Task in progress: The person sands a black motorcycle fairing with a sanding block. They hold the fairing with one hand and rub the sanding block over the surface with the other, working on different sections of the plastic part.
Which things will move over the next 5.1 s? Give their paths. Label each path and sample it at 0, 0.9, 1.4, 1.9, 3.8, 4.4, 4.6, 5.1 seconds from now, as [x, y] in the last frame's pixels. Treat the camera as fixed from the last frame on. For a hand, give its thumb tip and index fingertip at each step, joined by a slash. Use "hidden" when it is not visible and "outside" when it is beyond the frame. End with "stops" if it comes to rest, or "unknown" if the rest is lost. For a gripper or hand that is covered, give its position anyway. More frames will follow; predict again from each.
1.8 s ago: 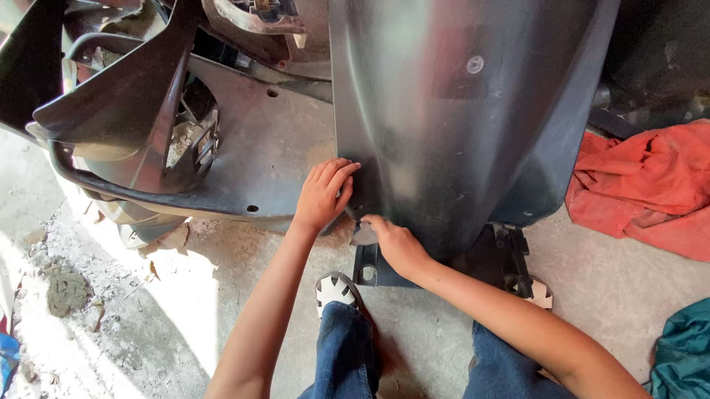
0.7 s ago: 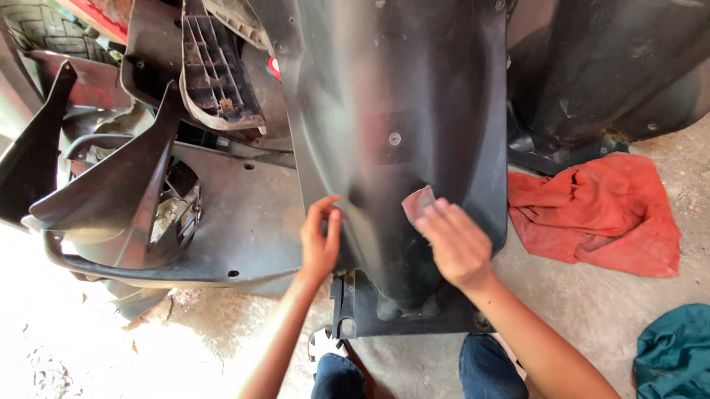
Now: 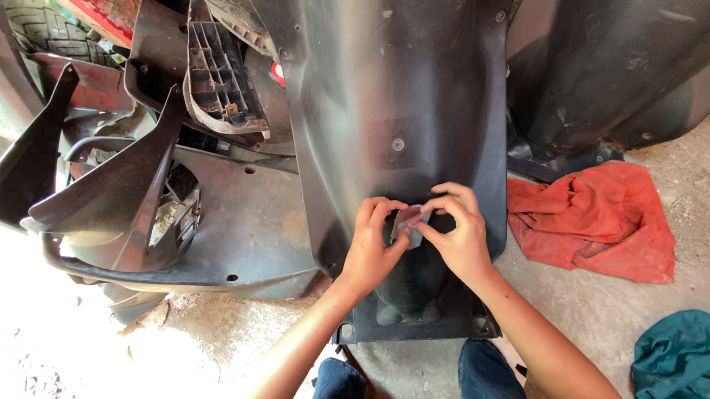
black plastic motorcycle fairing: [398, 142] [387, 143] [376, 214] [378, 280] [332, 372] [360, 355] [366, 353] [383, 257]
gray folded sandpaper: [410, 224] [497, 155] [478, 240] [487, 251] hidden [610, 299] outside [675, 141]
left hand: [405, 233]/[402, 204] [320, 204]/[290, 186] [327, 285]/[293, 259] [284, 287]/[252, 260] outside/[43, 375] [33, 392]/outside [1, 327]/outside [202, 141]/[187, 84]
right hand: [419, 221]/[427, 204] [519, 147]/[504, 147] [491, 227]/[480, 228] [498, 240]/[494, 243] outside [683, 295]/[644, 269] outside outside/[640, 118]

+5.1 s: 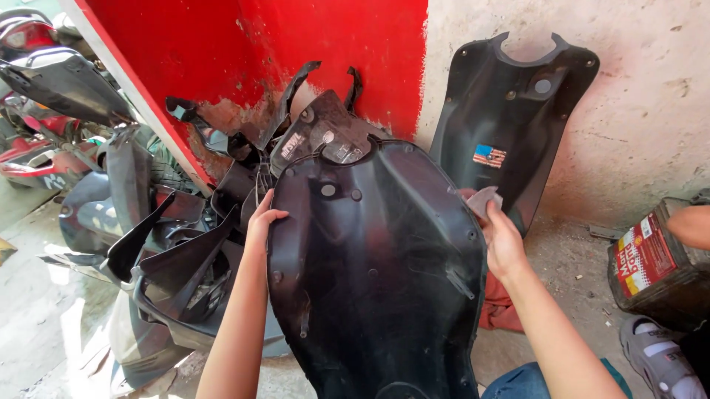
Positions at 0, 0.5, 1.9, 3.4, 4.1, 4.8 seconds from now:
black plastic motorcycle fairing: [375, 275] [369, 265] [375, 247] [369, 265] [375, 197] [381, 229]
gray folded sandpaper: [483, 203] [473, 223] [395, 260] [446, 215] [478, 236] [501, 321]
left hand: [280, 217]/[274, 192] [276, 197]/[277, 183] [382, 261]/[383, 248] [288, 216]/[292, 221] [286, 253]/[291, 253] [276, 256]/[261, 235]
right hand: [495, 203]/[471, 197] [480, 224]/[466, 218] [407, 267]/[417, 266] [448, 210]/[445, 208] [484, 233]/[479, 226] [500, 322]/[500, 320]

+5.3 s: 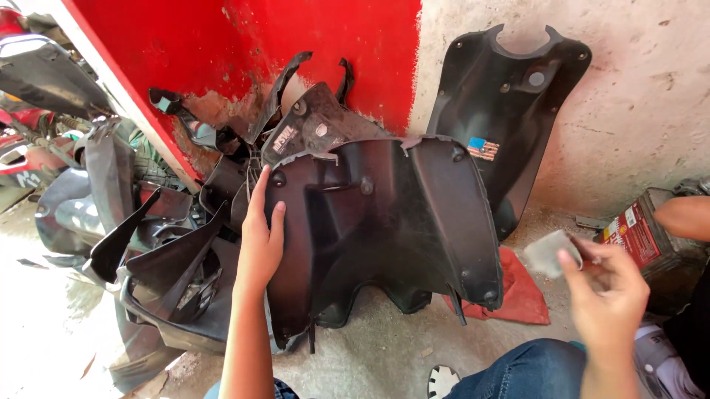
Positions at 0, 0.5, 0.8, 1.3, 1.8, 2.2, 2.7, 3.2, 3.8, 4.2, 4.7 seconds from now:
black plastic motorcycle fairing: [377, 233] [376, 223] [382, 225] [381, 225] [384, 221] stops
gray folded sandpaper: [551, 253] [460, 202] [463, 190] [461, 188] [453, 184] [450, 172] [437, 177] [454, 167] [471, 194] [472, 182] [464, 193]
left hand: [282, 205]/[264, 169] [319, 202]/[260, 168] [326, 209]/[271, 178] [328, 218]/[271, 189] [328, 210]/[285, 170] [331, 218]/[318, 176] [329, 221]/[322, 185] [329, 221]/[322, 191] stops
right hand: [539, 264]/[546, 258] [444, 226]/[443, 201] [434, 219]/[445, 190] [434, 211]/[453, 179] [438, 195]/[450, 167] [435, 195]/[433, 170] [426, 195]/[428, 167] [430, 188]/[443, 155] [459, 201]/[473, 193] [475, 202]/[490, 199] [467, 205]/[465, 184]

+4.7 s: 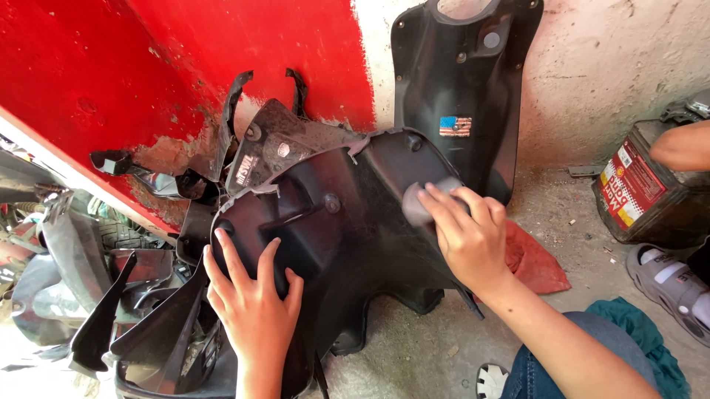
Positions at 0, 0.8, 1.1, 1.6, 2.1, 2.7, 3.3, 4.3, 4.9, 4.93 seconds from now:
gray folded sandpaper: [427, 201] [413, 201] [407, 194] [400, 162] [384, 158] [391, 173] [408, 197] [419, 221] [422, 228] [431, 217]
left hand: [285, 269]/[269, 241] [285, 268]/[268, 240] [286, 270]/[269, 240] [286, 271]/[270, 239] [286, 270]/[271, 241] [283, 271]/[268, 240] [281, 270]/[261, 239] [272, 262]/[256, 233] stops
right hand: [434, 212]/[425, 191] [401, 226]/[402, 192] [399, 220]/[398, 187] [388, 193]/[389, 160] [376, 182]/[376, 152] [375, 205]/[381, 166] [392, 220]/[404, 184] [406, 249]/[413, 218] [406, 255]/[412, 223] [405, 255]/[409, 221]

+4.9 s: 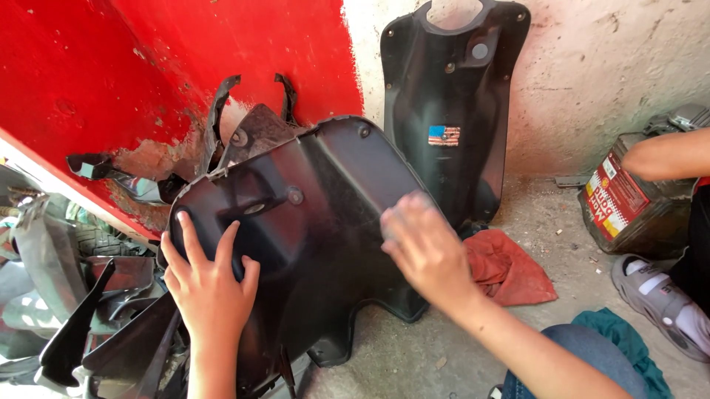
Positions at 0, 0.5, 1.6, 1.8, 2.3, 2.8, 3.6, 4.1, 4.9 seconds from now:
gray folded sandpaper: [406, 213] [397, 228] [415, 233] [412, 233] [395, 241] [408, 205] [374, 208] [384, 172] [353, 185]
left hand: [245, 257]/[231, 222] [257, 266]/[223, 212] [248, 258]/[212, 207] [247, 258]/[213, 207] [258, 268]/[224, 217] [264, 272]/[233, 222] [263, 275]/[239, 226] [268, 276]/[247, 232] [271, 281]/[248, 229]
right hand: [380, 251]/[384, 216] [385, 252]/[385, 221] [396, 262]/[402, 230] [396, 262]/[403, 231] [385, 263]/[389, 230] [389, 240]/[389, 208] [366, 229]/[368, 192] [367, 203]/[371, 166] [345, 208]/[342, 175]

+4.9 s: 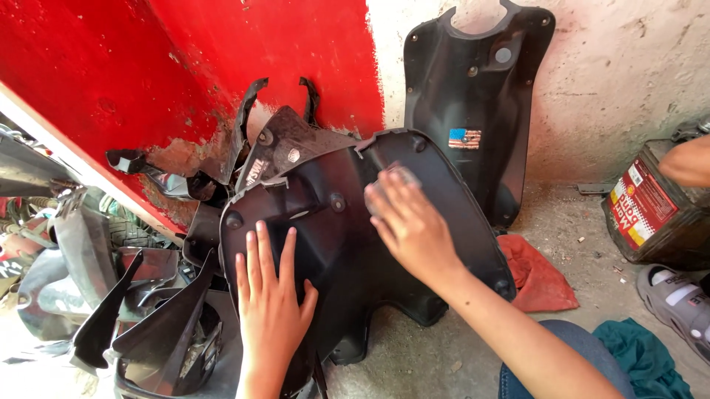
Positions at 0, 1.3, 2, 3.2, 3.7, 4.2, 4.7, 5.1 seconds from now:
black plastic motorcycle fairing: [355, 249] [358, 254] [356, 254] [357, 254] [355, 257] [363, 255] [362, 254] [367, 258]
gray folded sandpaper: [389, 188] [398, 190] [416, 217] [463, 242] [453, 262] [441, 241] [420, 230] [418, 224]
left hand: [305, 280]/[285, 229] [297, 270]/[290, 217] [296, 267]/[287, 215] [293, 261]/[286, 210] [292, 261]/[285, 209] [302, 267]/[290, 216] [309, 276]/[293, 230] [317, 278]/[298, 227]
right hand: [380, 212]/[379, 178] [386, 217]/[386, 185] [409, 238]/[416, 205] [440, 274]/[443, 244] [437, 288]/[442, 259] [435, 265]/[423, 245] [415, 251]/[410, 228] [419, 247]/[405, 225]

